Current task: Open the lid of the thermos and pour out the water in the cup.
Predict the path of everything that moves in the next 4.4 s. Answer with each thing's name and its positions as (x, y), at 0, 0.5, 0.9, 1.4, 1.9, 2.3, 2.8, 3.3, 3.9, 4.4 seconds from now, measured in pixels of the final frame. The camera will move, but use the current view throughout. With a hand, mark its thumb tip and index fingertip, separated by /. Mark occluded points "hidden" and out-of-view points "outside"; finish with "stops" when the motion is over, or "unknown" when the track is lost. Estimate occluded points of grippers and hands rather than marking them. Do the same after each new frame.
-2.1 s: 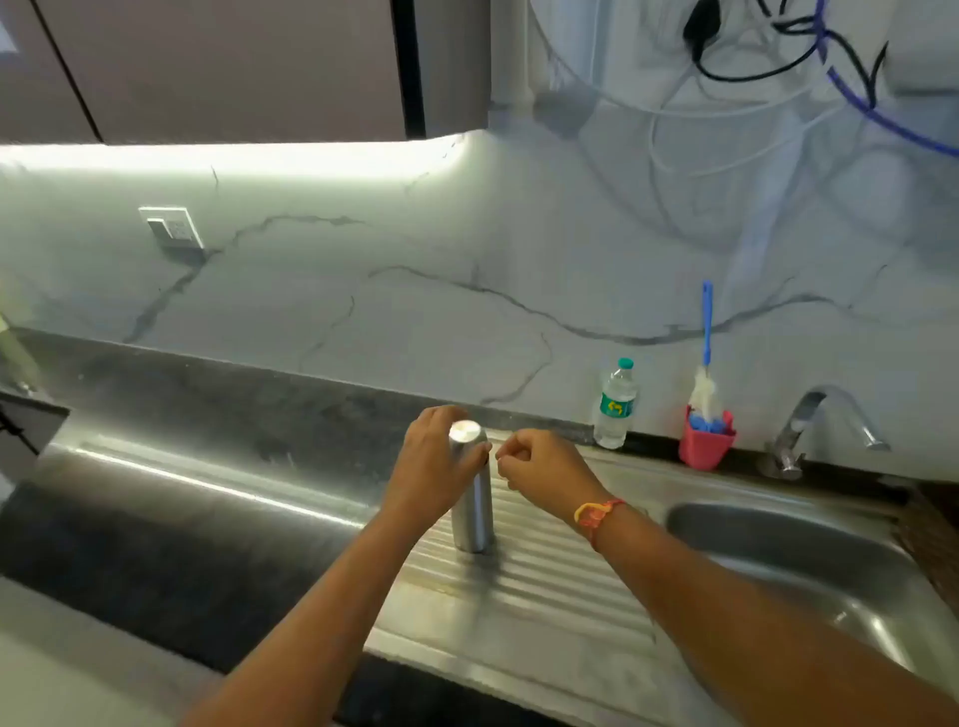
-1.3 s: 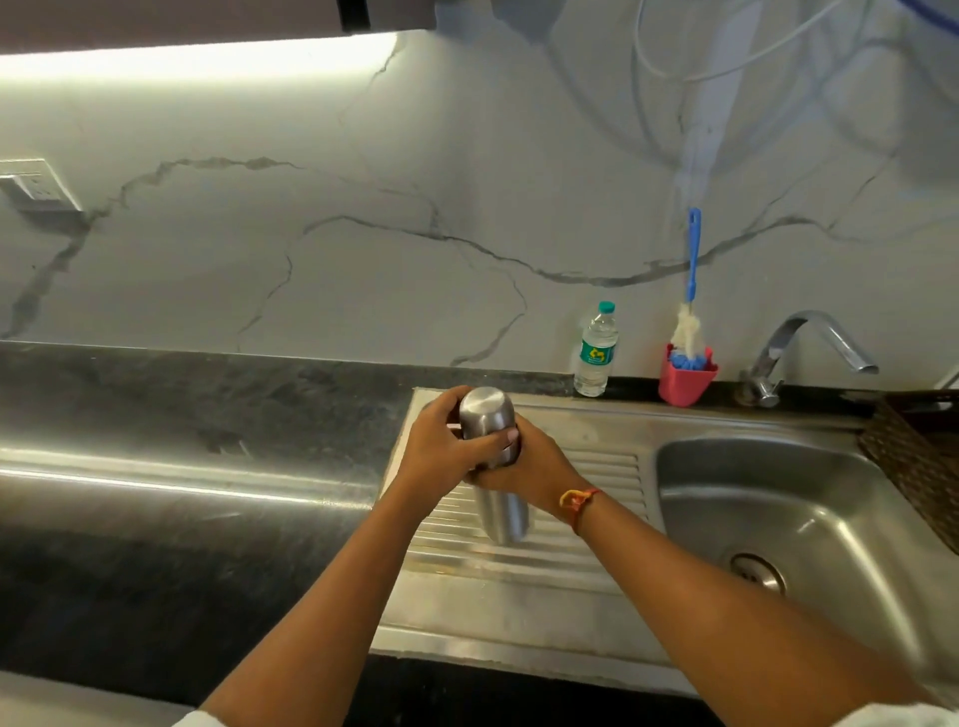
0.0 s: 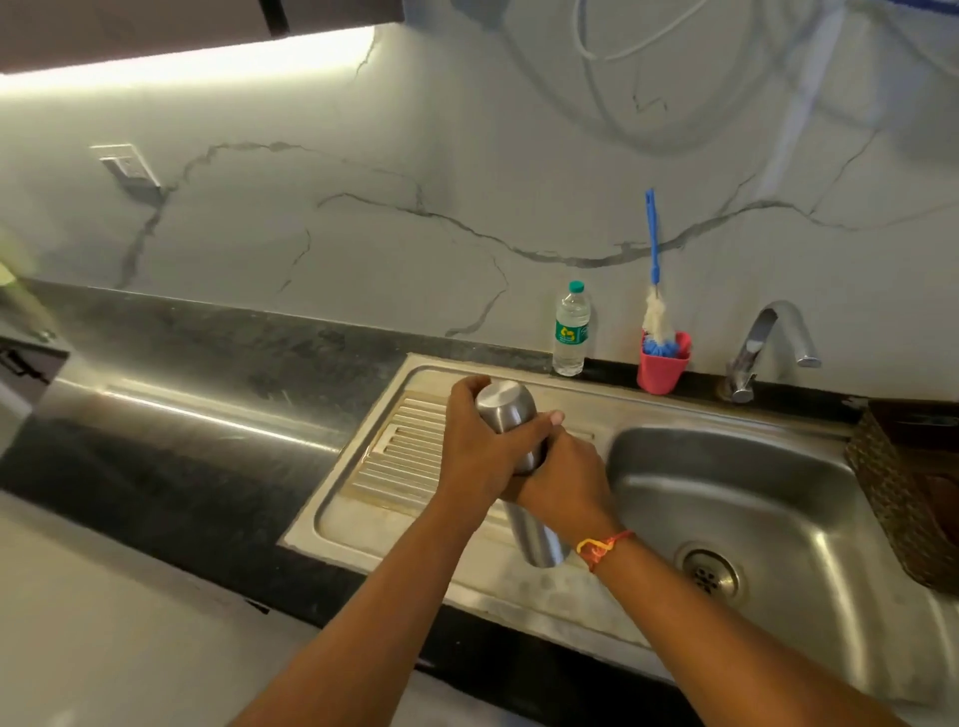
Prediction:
stainless steel thermos body: (529, 498) (507, 477) (485, 460) (466, 451) (467, 472) (476, 472) (473, 476) (494, 456) (503, 470) (510, 469)
steel thermos cap: (505, 405) (470, 380) (452, 348) (385, 353) (396, 485) (387, 484) stops
black thermos stopper: hidden hidden hidden (453, 378) (462, 411) (470, 413) (472, 393) (489, 372) (498, 384) (506, 381)
left hand: (559, 421)/(502, 382) (517, 400)/(474, 353) (484, 368)/(468, 337) (399, 351)/(401, 372) (418, 508)/(398, 473) (433, 445)/(407, 413) (500, 412)/(506, 360) (518, 376)/(499, 348) (520, 411)/(516, 377) (527, 410)/(525, 373)
right hand: (481, 473)/(511, 432) (458, 452)/(486, 406) (442, 428)/(473, 390) (426, 436)/(457, 401) (432, 465)/(457, 417) (439, 467)/(465, 416) (447, 465)/(464, 405) (448, 431)/(485, 392) (467, 446)/(497, 401) (472, 440)/(503, 396)

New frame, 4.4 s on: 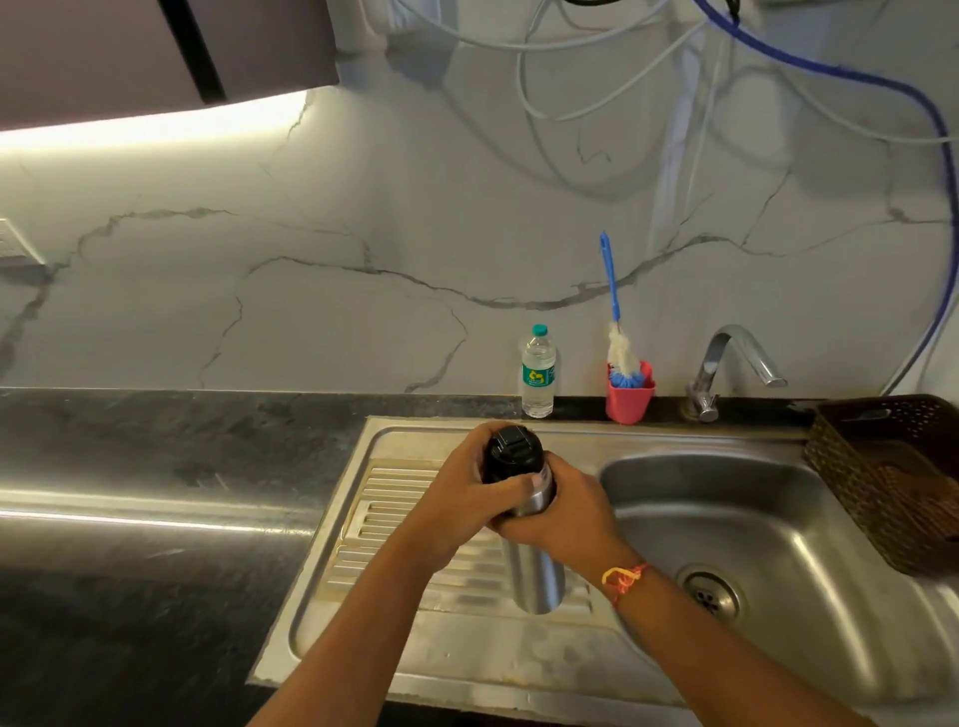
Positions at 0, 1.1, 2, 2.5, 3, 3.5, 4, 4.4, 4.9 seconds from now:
stainless steel thermos body: (530, 547) (540, 539) (541, 560) (541, 566) (535, 567) (519, 566) (513, 562) (564, 552) (803, 557)
black thermos stopper: (512, 451) (503, 429) (451, 593) (440, 602) (446, 607) (445, 612) (447, 601) stops
left hand: (543, 481)/(529, 438) (519, 442)/(494, 419) (470, 617)/(451, 581) (463, 620)/(440, 576) (470, 626)/(443, 585) (464, 636)/(443, 586) (472, 628)/(443, 568) (539, 598)/(502, 528) (721, 600)/(678, 507)
right hand: (482, 522)/(507, 466) (484, 521)/(516, 476) (497, 556)/(526, 506) (497, 561)/(525, 506) (491, 561)/(520, 510) (476, 560)/(507, 510) (470, 559)/(506, 507) (519, 549)/(552, 494) (745, 541)/(758, 492)

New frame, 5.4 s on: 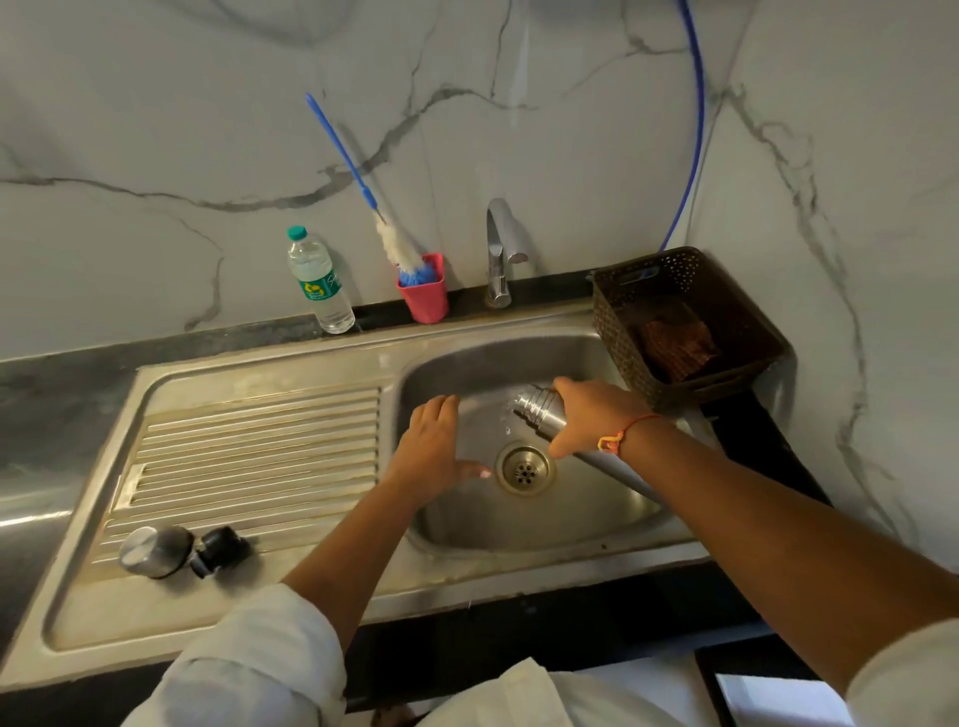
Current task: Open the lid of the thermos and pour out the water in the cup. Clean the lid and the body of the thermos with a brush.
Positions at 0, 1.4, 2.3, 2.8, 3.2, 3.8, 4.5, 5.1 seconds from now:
stainless steel thermos body: (596, 442) (631, 426) (617, 375) (589, 351) (571, 351) (534, 396) (329, 441) (158, 430)
left hand: (489, 467)/(452, 391) (500, 493)/(471, 414) (487, 496)/(458, 416) (482, 501)/(452, 421) (472, 507)/(437, 430) (454, 507)/(408, 434) (314, 438)/(317, 436) (132, 440)/(178, 448)
right hand: (555, 456)/(560, 410) (590, 466)/(571, 417) (560, 427)/(555, 400) (549, 415)/(538, 390) (530, 413)/(518, 390) (494, 443)/(464, 394) (221, 427)/(278, 387) (121, 455)/(140, 399)

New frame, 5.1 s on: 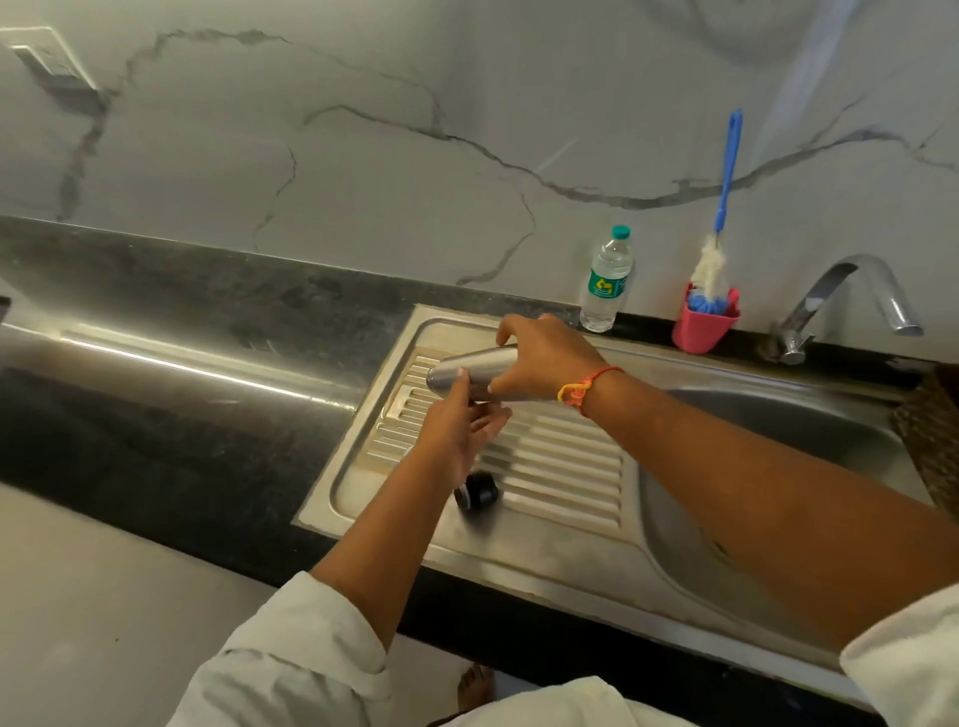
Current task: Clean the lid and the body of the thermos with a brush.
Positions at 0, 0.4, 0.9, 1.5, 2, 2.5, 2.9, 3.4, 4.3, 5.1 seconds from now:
stainless steel thermos body: (494, 373) (443, 358) (438, 353) stops
steel thermos cap: (426, 466) (426, 466) (426, 466) (426, 466) (426, 466) (426, 466) (426, 466) (426, 466) (447, 449) (427, 466)
black thermos stopper: (478, 492) (478, 492) (478, 492) (478, 492) (478, 492) (478, 492) (478, 492) (478, 492) (491, 461) (633, 417)
left hand: (469, 373)/(488, 392) (447, 386)/(418, 347) (449, 386)/(434, 351) (453, 392)/(431, 356) (453, 406)/(418, 356) (449, 435)/(410, 380) (446, 479)/(427, 425) (445, 462)/(427, 413) (459, 437)/(464, 422) (633, 406)/(638, 413)
right hand: (486, 387)/(499, 343) (422, 359)/(431, 316) (405, 345)/(425, 296) (398, 351)/(429, 291) (417, 356)/(464, 300) (457, 401)/(484, 379) (471, 488)/(475, 450) (450, 459)/(470, 429) (489, 479)/(494, 451) (655, 411)/(652, 402)

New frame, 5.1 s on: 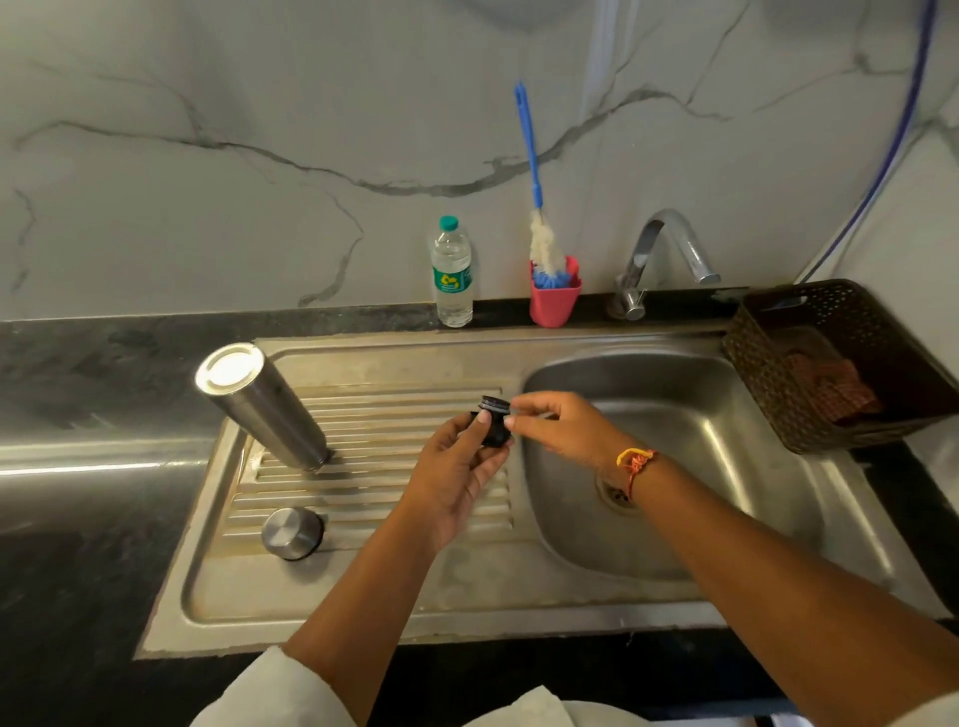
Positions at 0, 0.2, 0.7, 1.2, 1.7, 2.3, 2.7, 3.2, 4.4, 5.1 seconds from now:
black thermos stopper: (493, 421) (502, 393) (500, 352) (509, 347) (505, 346) (512, 343) (515, 350) (502, 353) (507, 319) (462, 339)
blue and white bottle brush: (539, 225) (539, 225) (541, 221) (558, 217) (559, 206) (581, 150) (589, 157) (608, 182) (578, 360) (598, 397)
left hand: (485, 414)/(496, 416) (492, 383)/(504, 389) (489, 342)/(500, 355) (496, 337)/(509, 349) (494, 336)/(506, 348) (499, 332)/(513, 345) (500, 340)/(516, 354) (489, 339)/(503, 351) (503, 300)/(534, 302) (468, 316)/(467, 304)
right hand: (510, 411)/(509, 400) (542, 312)/(548, 309) (522, 162)/(535, 168) (546, 160)/(562, 172) (543, 153)/(561, 166) (579, 61)/(599, 66) (594, 73)/(607, 82) (640, 136)/(633, 148) (623, 406)/(610, 390) (622, 407)/(636, 443)

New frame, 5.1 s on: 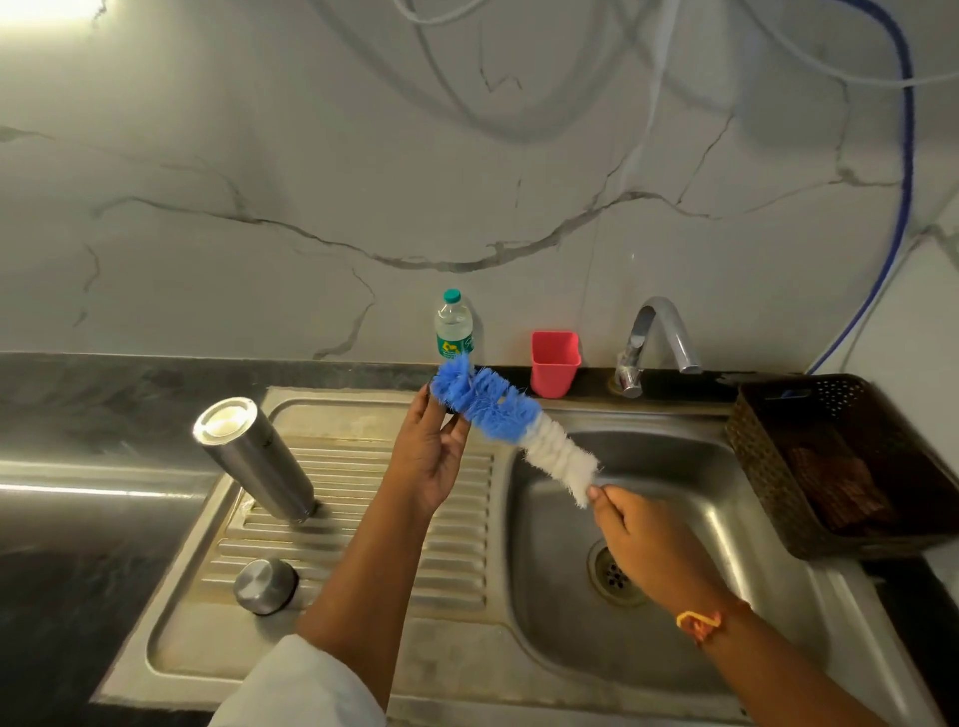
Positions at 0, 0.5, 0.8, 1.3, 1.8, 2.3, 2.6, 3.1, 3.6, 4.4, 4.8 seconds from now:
black thermos stopper: (447, 408) (441, 392) (473, 398) (482, 397) (538, 427) (486, 389) (524, 415) (499, 408) (544, 430) (496, 408) (498, 409)
blue and white bottle brush: (578, 477) (595, 464) (611, 457) (649, 481) (642, 467) (675, 475) (650, 490) (656, 522) (658, 501) (673, 518) (671, 516)
left hand: (452, 387)/(455, 373) (453, 397)/(440, 379) (489, 404)/(475, 383) (501, 407)/(489, 389) (544, 428)/(530, 404) (485, 400)/(480, 381) (509, 425)/(515, 405) (500, 420)/(504, 402) (539, 441)/(531, 412) (517, 431)/(489, 398) (529, 430)/(489, 395)
right hand: (594, 491)/(609, 530) (609, 485)/(623, 524) (628, 479)/(643, 513) (665, 496)/(678, 527) (662, 489)/(670, 517) (687, 501)/(696, 543) (666, 505)/(681, 552) (669, 533)/(694, 582) (669, 513)/(691, 564) (688, 537)/(708, 589) (689, 534)/(700, 569)

